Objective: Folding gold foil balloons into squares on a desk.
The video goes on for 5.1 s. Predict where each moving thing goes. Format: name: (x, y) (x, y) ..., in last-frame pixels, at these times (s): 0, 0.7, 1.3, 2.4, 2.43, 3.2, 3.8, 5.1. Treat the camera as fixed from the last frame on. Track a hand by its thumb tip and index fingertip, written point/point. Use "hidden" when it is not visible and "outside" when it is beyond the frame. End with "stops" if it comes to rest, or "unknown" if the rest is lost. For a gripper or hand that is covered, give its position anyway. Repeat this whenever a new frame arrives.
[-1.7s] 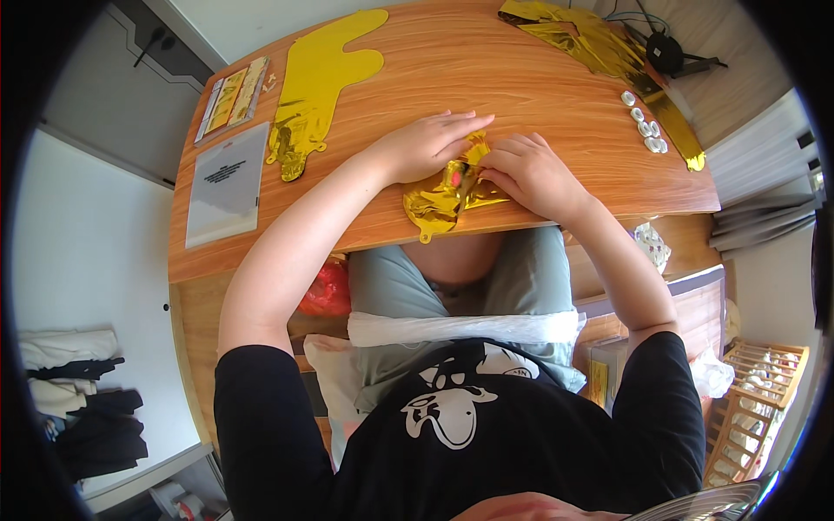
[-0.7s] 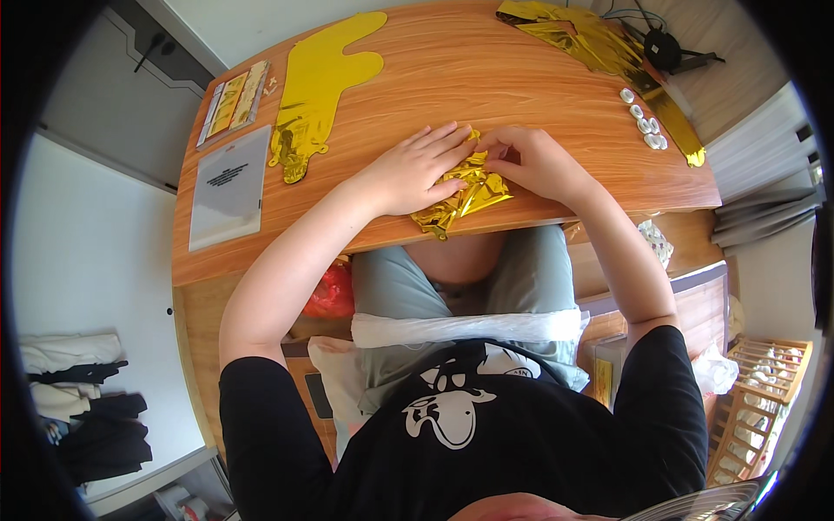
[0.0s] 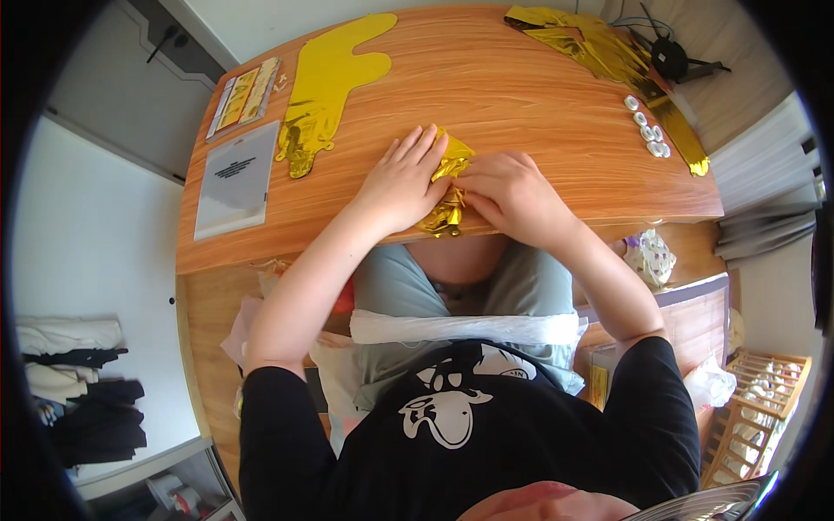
left hand: (447, 182)/(446, 138) (436, 158)/(437, 121) (446, 183)/(465, 147) (447, 181)/(468, 148) (447, 181)/(468, 148) (435, 165)/(452, 122) (395, 227)/(409, 155) (420, 219)/(445, 178)
right hand: (474, 195)/(466, 179) (491, 185)/(472, 181) (480, 215)/(481, 190) (490, 208)/(480, 199) (489, 204)/(479, 197) (458, 158)/(462, 152) (454, 158)/(458, 156) (480, 229)/(469, 201)

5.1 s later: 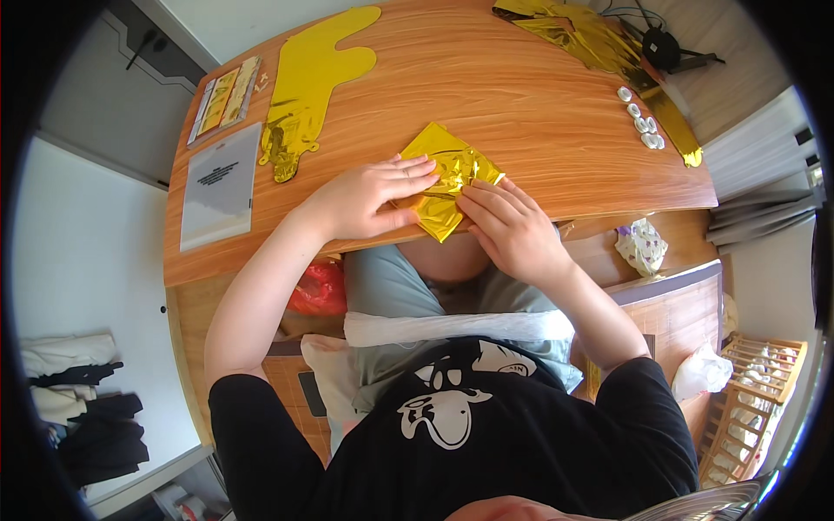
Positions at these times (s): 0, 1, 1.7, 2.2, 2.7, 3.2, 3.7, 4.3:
left hand: (413, 219)/(436, 176) (446, 167)/(468, 152) (442, 141)/(451, 120) (419, 118)/(438, 130) (450, 161)/(463, 130) (453, 176)/(460, 133) (451, 174)/(467, 143) unknown
right hand: (475, 227)/(463, 199) (477, 208)/(470, 195) (482, 168)/(488, 139) (477, 168)/(457, 146) (483, 166)/(479, 145) (500, 182)/(499, 164) (505, 204)/(494, 188) (511, 194)/(510, 180)

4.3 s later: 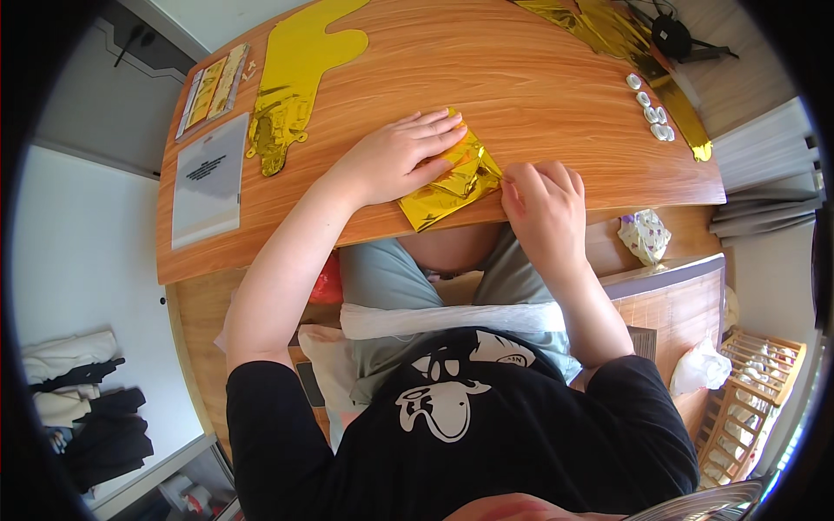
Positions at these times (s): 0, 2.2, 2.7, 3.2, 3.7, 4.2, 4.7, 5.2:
folded gold foil balloon: (448, 175) (452, 180) (478, 223) (513, 230) (508, 237) (509, 243) (546, 247) (558, 91)
printed backing card with grey back: (211, 90) (211, 90) (211, 90) (211, 90) (210, 87) (214, 87) (183, 32) (493, 140)
right hand: (512, 187)/(511, 172) (503, 230)/(481, 186) (530, 240)/(518, 226) (545, 245)/(555, 233) (542, 252)/(546, 238) (543, 256)/(549, 244) (567, 257)/(579, 245) (576, 132)/(558, 107)

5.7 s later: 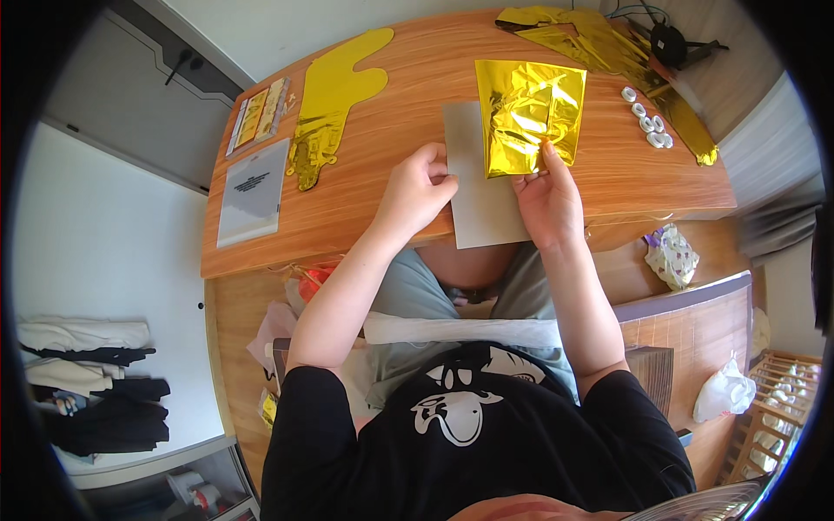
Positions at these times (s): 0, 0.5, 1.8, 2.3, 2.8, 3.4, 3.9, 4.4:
folded gold foil balloon: (529, 117) (528, 118) (552, 99) (710, 134) (743, 218) (742, 283) (650, 209) (510, 163)
small white ribbon roll: (629, 94) (629, 94) (629, 94) (629, 94) (629, 94) (626, 94) (533, 136) hidden
left hand: (455, 179)/(455, 161) (452, 172)/(454, 160) (341, 254)/(342, 243) (334, 281)/(332, 280) (399, 327)/(422, 308) (615, 95)/(620, 88) (519, 144)/(520, 137) (463, 187)/(451, 151)
right hand: (549, 145)/(539, 131) (549, 146)/(539, 131) (570, 143)/(558, 135) (695, 179)/(686, 160) (734, 257)/(729, 245) (737, 312)/(740, 290) (669, 241)/(686, 220) (526, 189)/(562, 170)

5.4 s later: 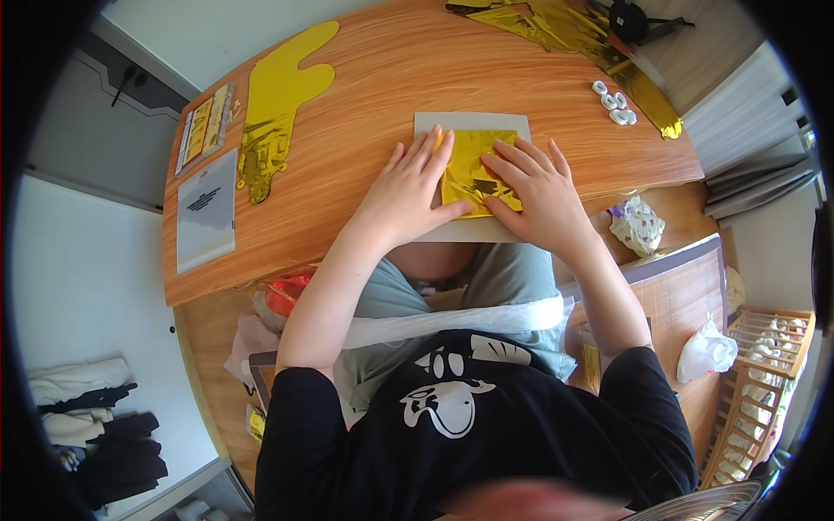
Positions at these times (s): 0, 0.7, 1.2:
left hand: (470, 205)/(447, 133) (464, 217)/(441, 142) (430, 240)/(414, 141)
right hand: (494, 198)/(490, 157) (480, 191)/(460, 159) (466, 201)/(448, 150)

